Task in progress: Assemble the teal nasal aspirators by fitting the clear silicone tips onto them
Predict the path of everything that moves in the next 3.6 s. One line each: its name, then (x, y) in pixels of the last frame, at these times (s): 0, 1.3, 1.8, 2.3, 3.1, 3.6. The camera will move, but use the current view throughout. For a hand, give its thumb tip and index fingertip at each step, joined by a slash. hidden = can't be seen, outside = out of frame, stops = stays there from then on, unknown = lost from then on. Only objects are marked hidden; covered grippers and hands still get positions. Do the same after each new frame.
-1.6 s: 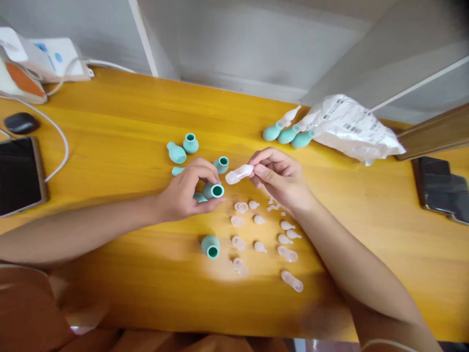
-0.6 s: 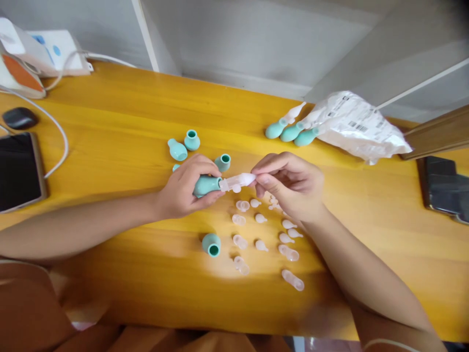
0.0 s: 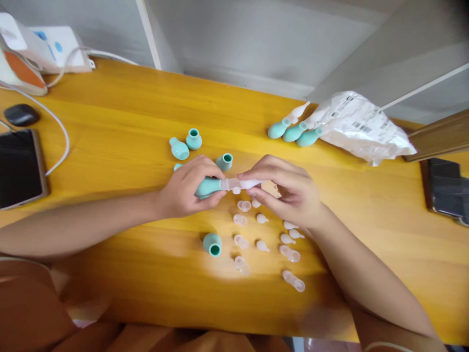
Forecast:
teal aspirator bulb: (208, 187) (211, 190) (212, 190) (213, 200) (261, 177) (364, 136)
clear tube with silicone tip: (240, 184) (238, 188) (240, 189) (241, 194) (310, 167) (393, 118)
left hand: (226, 191)/(224, 182) (228, 196)/(224, 186) (228, 198)/(224, 186) (229, 207)/(224, 197) (231, 208)/(232, 178) (228, 204)/(230, 190)
right hand: (246, 192)/(237, 181) (248, 193)/(232, 186) (244, 194)/(232, 189) (244, 197)/(233, 195) (304, 170)/(292, 163) (405, 112)/(397, 106)

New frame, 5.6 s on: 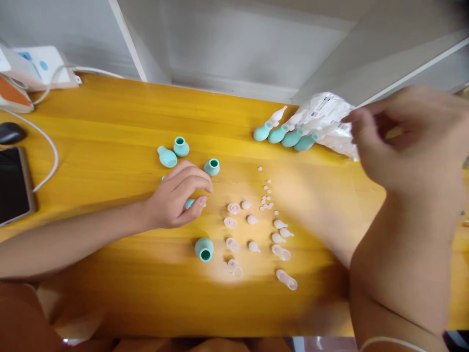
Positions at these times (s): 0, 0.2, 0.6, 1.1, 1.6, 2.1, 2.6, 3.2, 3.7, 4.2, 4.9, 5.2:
pointed white silicone tip: (245, 205) (245, 205) (245, 205) (245, 205) (245, 205) (245, 205) (247, 204) (214, 196) (211, 204) (213, 200) stops
tiny clear valve: (260, 168) (260, 168) (260, 168) (260, 168) (260, 168) (260, 168) (260, 168) (260, 168) (260, 168) (260, 168) (218, 201) (218, 200)
left hand: (205, 197)/(212, 194) (203, 186)/(209, 185) (202, 185)/(210, 180) (203, 186)/(211, 179) (202, 185)/(212, 179) (202, 184)/(212, 180) (201, 185)/(212, 181) (216, 199)/(219, 195) (215, 205)/(220, 202) (214, 202)/(217, 202) (218, 209)/(216, 206) (217, 208)/(214, 203)

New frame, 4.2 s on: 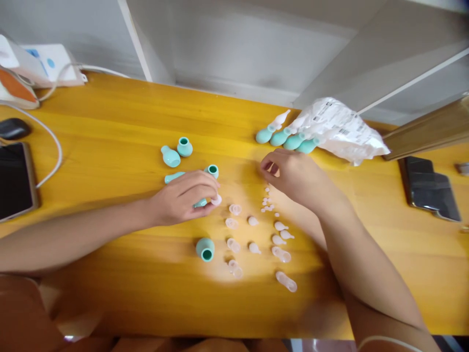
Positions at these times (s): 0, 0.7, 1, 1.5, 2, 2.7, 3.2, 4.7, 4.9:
tiny clear valve: (262, 170) (220, 201) (220, 200) (220, 201) (222, 198) hidden hidden hidden hidden
left hand: (216, 202)/(220, 202) (221, 209)/(219, 206) (220, 208)/(217, 203) (221, 209)/(219, 204) (221, 205)/(218, 200) (220, 206)/(217, 202) (217, 201)/(224, 192) (213, 199)/(217, 188) (214, 198)/(216, 188)
right hand: (267, 170)/(263, 174) (220, 205)/(222, 203) (221, 210)/(222, 202) (220, 212)/(222, 203) (227, 206)/(224, 202) (227, 205)/(220, 204) (239, 192)/(226, 193) (230, 193)/(208, 180) (226, 194)/(206, 184)

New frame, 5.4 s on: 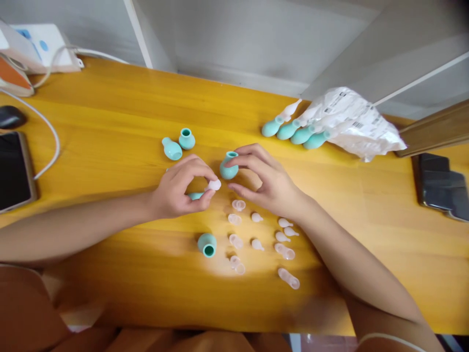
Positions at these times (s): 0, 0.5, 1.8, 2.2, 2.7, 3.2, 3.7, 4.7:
teal aspirator bulb: (229, 166) (239, 161) (242, 172) stops
pointed white silicone tip: (215, 185) (215, 183) (219, 204) (200, 218) stops
clear connector tube: (239, 205) (239, 205) (236, 203) (229, 197) (223, 193) (220, 195) (220, 196) (216, 197)
left hand: (215, 189)/(216, 183) (216, 188)/(215, 181) (219, 202)/(220, 195) (228, 207)/(227, 191) (225, 198)/(223, 195) (217, 195)/(223, 196) (218, 196)/(223, 195) (222, 200)/(217, 195)
right hand: (231, 185)/(223, 170) (243, 172)/(239, 167) (242, 208)/(231, 216) (241, 200)/(230, 202) (272, 186)/(268, 186) (280, 180)/(274, 173) (273, 165)/(273, 165) (223, 205)/(223, 198)

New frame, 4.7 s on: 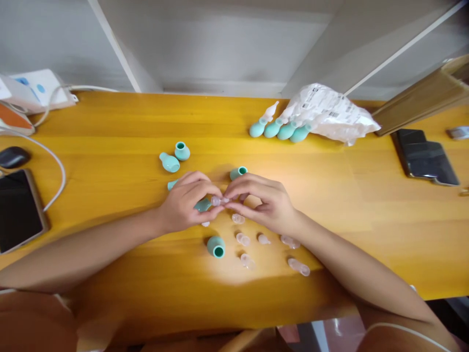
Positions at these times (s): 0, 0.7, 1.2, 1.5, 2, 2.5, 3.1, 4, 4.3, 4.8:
pointed white silicone tip: (205, 224) (205, 224) (205, 224) (205, 224) (205, 224) (211, 222) (216, 221) (215, 195) (217, 194) (220, 195)
clear connector tube: (218, 200) (217, 200) (218, 200) (218, 200) (220, 196) (242, 184) (239, 184) (237, 189) (234, 192) (230, 194)
left hand: (224, 203)/(219, 199) (227, 206)/(221, 198) (227, 207)/(222, 198) (226, 207)/(221, 198) (225, 207)/(216, 194) (207, 223)/(222, 216) (212, 220)/(218, 217) (214, 196)/(217, 190) (219, 199)/(216, 193) (223, 201)/(221, 193)
right hand: (225, 207)/(225, 201) (229, 207)/(224, 202) (228, 207)/(223, 203) (228, 207)/(223, 203) (225, 209)/(222, 196) (244, 185)/(246, 182) (243, 189)/(246, 183) (235, 197)/(232, 181) (232, 198)/(227, 194) (232, 203)/(233, 198)

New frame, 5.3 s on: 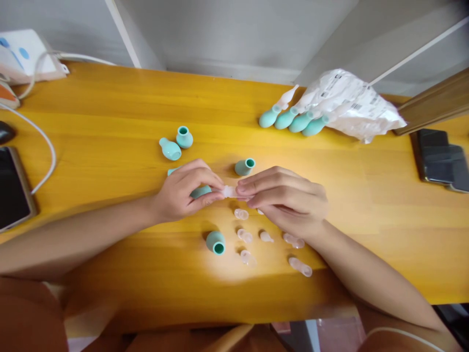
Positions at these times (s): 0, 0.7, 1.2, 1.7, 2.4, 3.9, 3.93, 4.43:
teal aspirator bulb: (245, 167) (245, 167) (245, 167) (245, 167) (245, 167) (260, 181) (258, 183) (261, 174)
pointed white silicone tip: (226, 192) (225, 196) (225, 195) (225, 198) (226, 200) (215, 184) (215, 183) (216, 180)
clear connector tube: (237, 193) (235, 198) (236, 198) (237, 200) (239, 201) (228, 180) stops
left hand: (226, 198)/(222, 191) (224, 200)/(217, 202) (221, 200)/(216, 205) (223, 203)/(219, 210) (222, 208)/(221, 207) (220, 191)/(217, 180) (219, 191)/(216, 180) (220, 188)/(224, 184)
right hand: (251, 205)/(244, 215) (248, 213)/(241, 227) (245, 205)/(242, 215) (238, 205)/(245, 212) (234, 209)/(247, 213) (250, 192)/(246, 174) (249, 193)/(245, 174) (249, 188)/(255, 165)

